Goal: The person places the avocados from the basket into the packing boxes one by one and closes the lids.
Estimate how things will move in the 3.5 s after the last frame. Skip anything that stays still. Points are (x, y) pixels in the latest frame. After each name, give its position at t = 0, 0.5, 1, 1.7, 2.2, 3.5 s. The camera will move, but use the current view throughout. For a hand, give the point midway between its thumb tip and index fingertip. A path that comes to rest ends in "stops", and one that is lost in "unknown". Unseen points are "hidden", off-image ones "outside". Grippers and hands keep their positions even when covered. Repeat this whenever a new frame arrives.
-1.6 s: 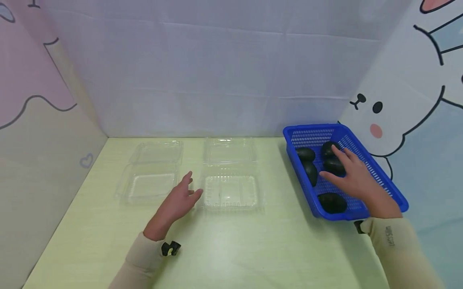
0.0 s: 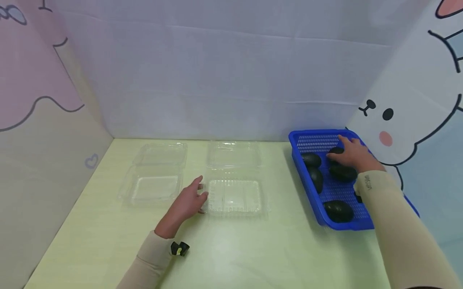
dark green avocado: (336, 153) (336, 153) (332, 154) (332, 154) (331, 158) (323, 142)
right hand: (334, 144) (330, 149) (330, 153) (330, 156) (330, 158) (317, 142)

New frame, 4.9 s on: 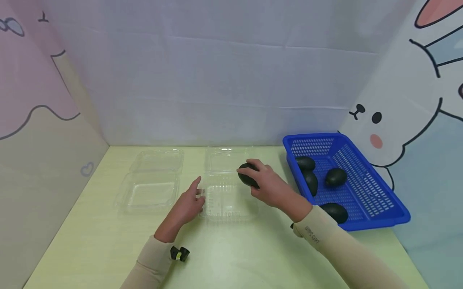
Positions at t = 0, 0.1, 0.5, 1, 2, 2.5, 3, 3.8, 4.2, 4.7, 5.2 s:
dark green avocado: (249, 174) (247, 177) (245, 183) (243, 189) (245, 193) stops
right hand: (244, 180) (242, 181) (241, 187) (240, 193) (249, 190) (273, 175) (301, 164) (328, 160) (329, 161) (327, 170) (325, 178)

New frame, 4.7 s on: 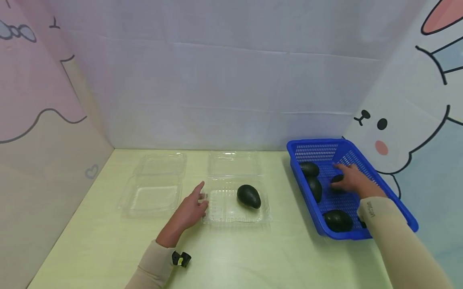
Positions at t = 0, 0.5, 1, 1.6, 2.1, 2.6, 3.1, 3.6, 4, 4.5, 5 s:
dark green avocado: (338, 182) (336, 183) (337, 183) (337, 168) (315, 164) (281, 170) (250, 186) (233, 198) (233, 200) (236, 202) (235, 203)
right hand: (332, 176) (329, 183) (329, 184) (326, 168) (304, 164) (271, 174) (241, 192) (225, 203) (224, 205) (227, 208) (231, 208)

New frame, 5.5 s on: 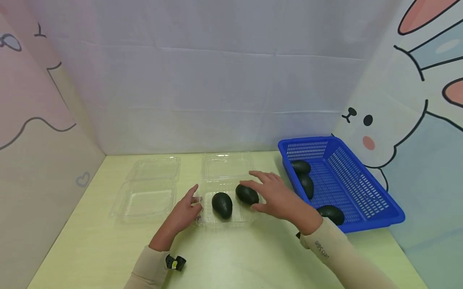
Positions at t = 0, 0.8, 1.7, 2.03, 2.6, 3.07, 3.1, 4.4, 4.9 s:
dark green avocado: (331, 215) (331, 215) (331, 215) (331, 215) (330, 211) (329, 207) (329, 207) (310, 180) (286, 178)
right hand: (246, 195) (300, 181) (315, 202) (318, 207) (323, 209) (324, 210) (324, 209) (304, 179) (278, 178)

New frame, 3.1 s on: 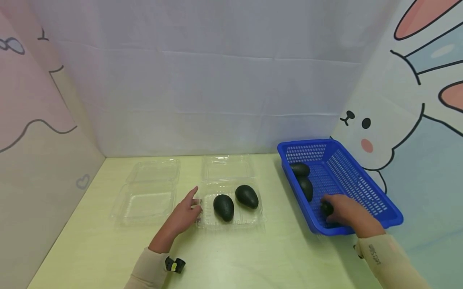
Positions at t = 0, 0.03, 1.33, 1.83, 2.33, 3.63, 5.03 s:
dark green avocado: (328, 209) (328, 209) (309, 182) (285, 180) (264, 187) (239, 213) (240, 214)
right hand: (323, 212) (323, 211) (303, 181) (278, 180) (255, 187) (236, 212) (250, 181)

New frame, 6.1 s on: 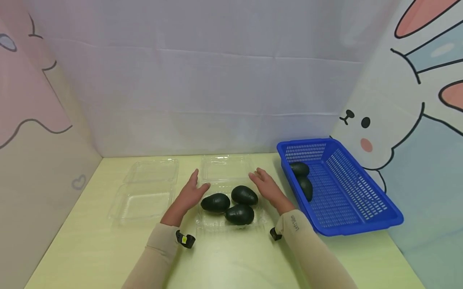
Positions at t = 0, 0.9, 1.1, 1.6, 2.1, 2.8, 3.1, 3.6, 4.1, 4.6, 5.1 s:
clear plastic clamshell box: (228, 192) (228, 188) (228, 187) (228, 190) (228, 195) (229, 201) stops
left hand: (201, 176) (200, 175) (199, 175) (197, 174) (192, 172) (196, 184) (198, 187) (200, 193) (199, 195) (194, 197) (195, 207)
right hand: (253, 170) (254, 166) (256, 164) (261, 162) (264, 170) (261, 182) (261, 188) (260, 195) (261, 198) (264, 196) (266, 205)

